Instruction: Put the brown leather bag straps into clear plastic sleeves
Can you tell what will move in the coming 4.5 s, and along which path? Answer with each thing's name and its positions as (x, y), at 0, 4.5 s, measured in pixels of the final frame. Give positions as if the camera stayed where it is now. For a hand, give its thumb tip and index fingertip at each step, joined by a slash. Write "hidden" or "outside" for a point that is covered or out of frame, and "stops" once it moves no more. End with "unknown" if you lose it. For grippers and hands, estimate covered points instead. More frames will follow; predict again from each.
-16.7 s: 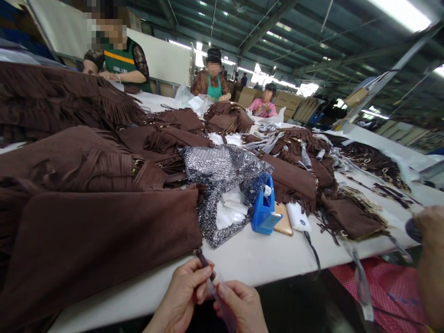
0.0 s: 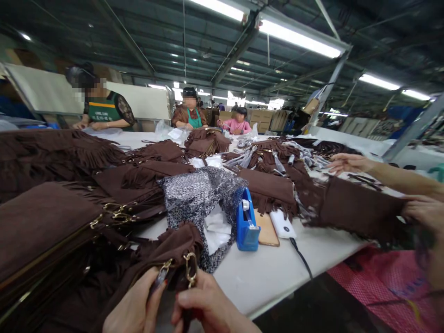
left hand: (159, 290)/(158, 273) (202, 266)/(203, 265)
right hand: (180, 301)/(169, 289) (208, 296)/(206, 292)

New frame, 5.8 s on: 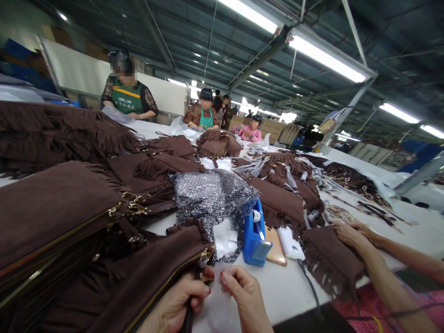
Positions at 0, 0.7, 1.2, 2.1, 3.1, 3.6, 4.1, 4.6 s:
brown fringed suede bag with strap: (142, 282) (143, 286) (153, 292) (161, 283) (167, 279) (164, 282) (162, 283) (160, 286)
long clear plastic sleeve: (219, 294) (224, 303) outside outside outside outside outside outside
left hand: (209, 288)/(212, 274) (213, 294)/(213, 300) (230, 322)/(228, 328) (251, 327)/(244, 324) (247, 329)/(241, 325) (249, 329)/(242, 322) (251, 332)/(240, 322) (250, 332)/(244, 329)
right hand: (223, 273)/(223, 285) (225, 290)/(230, 299) outside outside outside outside outside outside

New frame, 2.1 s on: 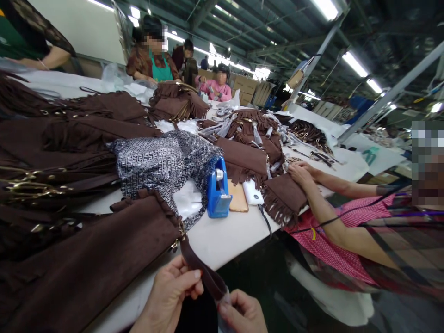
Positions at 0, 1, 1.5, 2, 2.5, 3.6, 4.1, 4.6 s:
brown fringed suede bag with strap: (97, 264) (99, 258) (98, 262) (96, 264) (95, 266) (81, 282) (93, 290) (86, 298)
long clear plastic sleeve: (225, 313) (217, 314) (215, 315) (217, 317) (213, 310) (218, 316) (200, 310) (195, 325)
left hand: (206, 270)/(201, 268) (204, 271)/(200, 269) (205, 271)/(202, 266) (208, 272)/(201, 267) (207, 272)/(204, 271) (172, 264)/(184, 287) unknown
right hand: (221, 305)/(225, 314) (218, 314)/(221, 320) (220, 312)/(214, 316) (221, 305)/(210, 307) (214, 296)/(207, 297) (213, 316)/(217, 310) (199, 303)/(199, 304) (203, 324)/(201, 322)

